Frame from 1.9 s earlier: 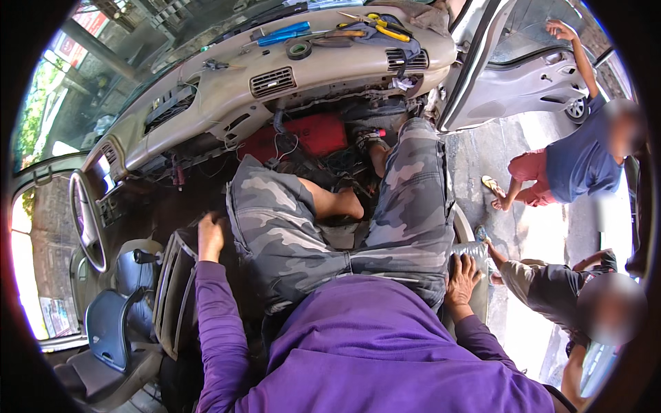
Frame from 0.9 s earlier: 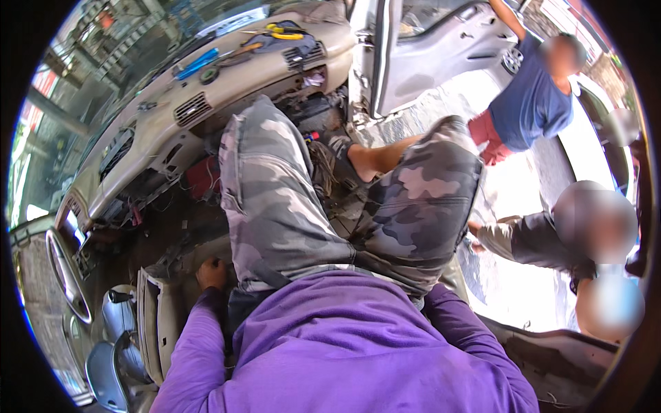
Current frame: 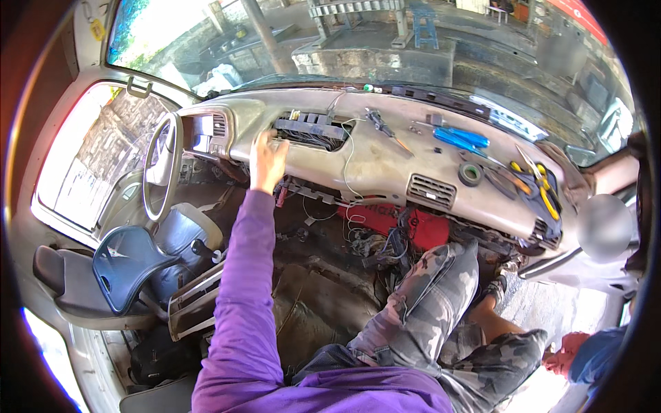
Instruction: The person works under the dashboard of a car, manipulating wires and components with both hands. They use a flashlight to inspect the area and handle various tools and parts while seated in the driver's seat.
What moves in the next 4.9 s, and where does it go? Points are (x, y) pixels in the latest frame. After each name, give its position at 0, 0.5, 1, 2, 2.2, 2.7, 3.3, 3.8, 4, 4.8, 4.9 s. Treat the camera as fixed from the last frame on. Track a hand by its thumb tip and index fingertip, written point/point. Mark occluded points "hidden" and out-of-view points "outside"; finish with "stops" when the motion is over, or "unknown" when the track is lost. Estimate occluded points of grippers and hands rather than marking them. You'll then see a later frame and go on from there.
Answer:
black fuse and relay box: (310, 128) (315, 136) (311, 137) (305, 136) (299, 140) (298, 142) (297, 140) (298, 142) (296, 144) (299, 146) (291, 150)
left hand: (289, 142)/(279, 132) (305, 107)/(285, 112) (282, 111)/(279, 115) (244, 127)/(249, 124) (239, 132)/(243, 129) (239, 141)/(242, 132) (233, 139)/(246, 130) (234, 138)/(243, 133) (233, 140)/(242, 133) (234, 140)/(242, 136) (231, 141)/(239, 138)
right hand: (476, 345)/(489, 329) (483, 321)/(494, 305) (485, 314)/(495, 299) (490, 315)/(500, 302) (491, 314)/(500, 301) (491, 316)/(500, 304) (491, 323)/(500, 311) (493, 331)/(501, 320) (494, 333)/(503, 323) (543, 344)/(548, 336) (547, 317)/(551, 310)

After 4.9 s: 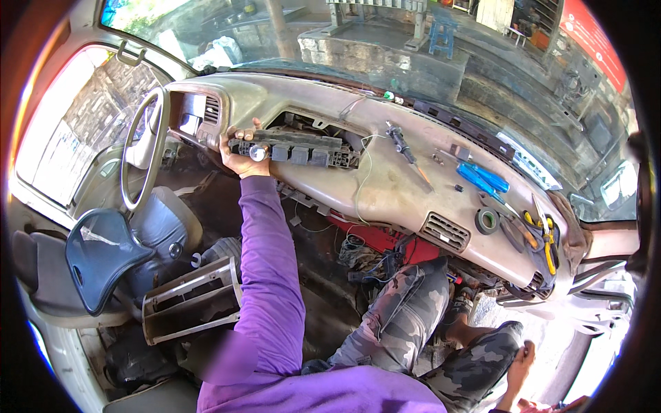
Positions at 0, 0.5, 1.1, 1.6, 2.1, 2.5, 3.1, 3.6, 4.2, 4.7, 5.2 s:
black fuse and relay box: (295, 154) (296, 147) (283, 142) (308, 144) (306, 151) (306, 153) (313, 150) (317, 150) (318, 152) (317, 155) (319, 158)
left hand: (226, 131)/(235, 129) (227, 127)/(234, 124) (218, 125)/(230, 121) (244, 116)/(250, 117) (240, 120)/(243, 120) (235, 121)/(243, 116) (322, 163)/(331, 142) (323, 163)/(331, 141) (320, 167)/(329, 145) (322, 169)/(334, 148) (322, 171)/(334, 151)
right hand: (521, 353)/(525, 347) (461, 317)/(465, 305) (420, 326)/(423, 317) (388, 194)/(403, 178) (350, 168)/(365, 154) (350, 169)/(363, 154) (351, 162)/(363, 147) (391, 157)/(401, 141) (389, 158)/(395, 143) (370, 211)/(375, 195) (360, 213)/(367, 194)

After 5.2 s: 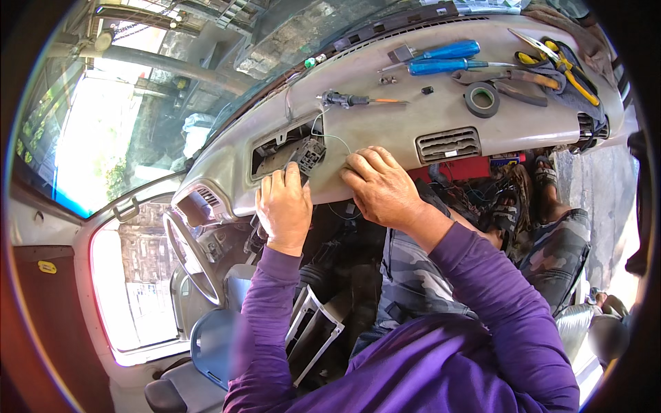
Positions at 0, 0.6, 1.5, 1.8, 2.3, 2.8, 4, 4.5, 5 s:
test light probe with green wire: (353, 100) (353, 100) (353, 100) (353, 100) (353, 100) (348, 86) (334, 188) (334, 189) (325, 194)
left hand: (303, 186)/(294, 166) (303, 188)/(293, 165) (300, 161)/(300, 151) (305, 162)/(303, 153) (302, 163)/(303, 151) stops
right hand: (359, 194)/(349, 175) (357, 196)/(348, 177) (358, 190)/(349, 174) (359, 190)/(349, 174) (353, 146)/(346, 129) (336, 102)/(341, 99) (339, 200)/(328, 174) (347, 203)/(332, 180) (335, 208)/(328, 202)

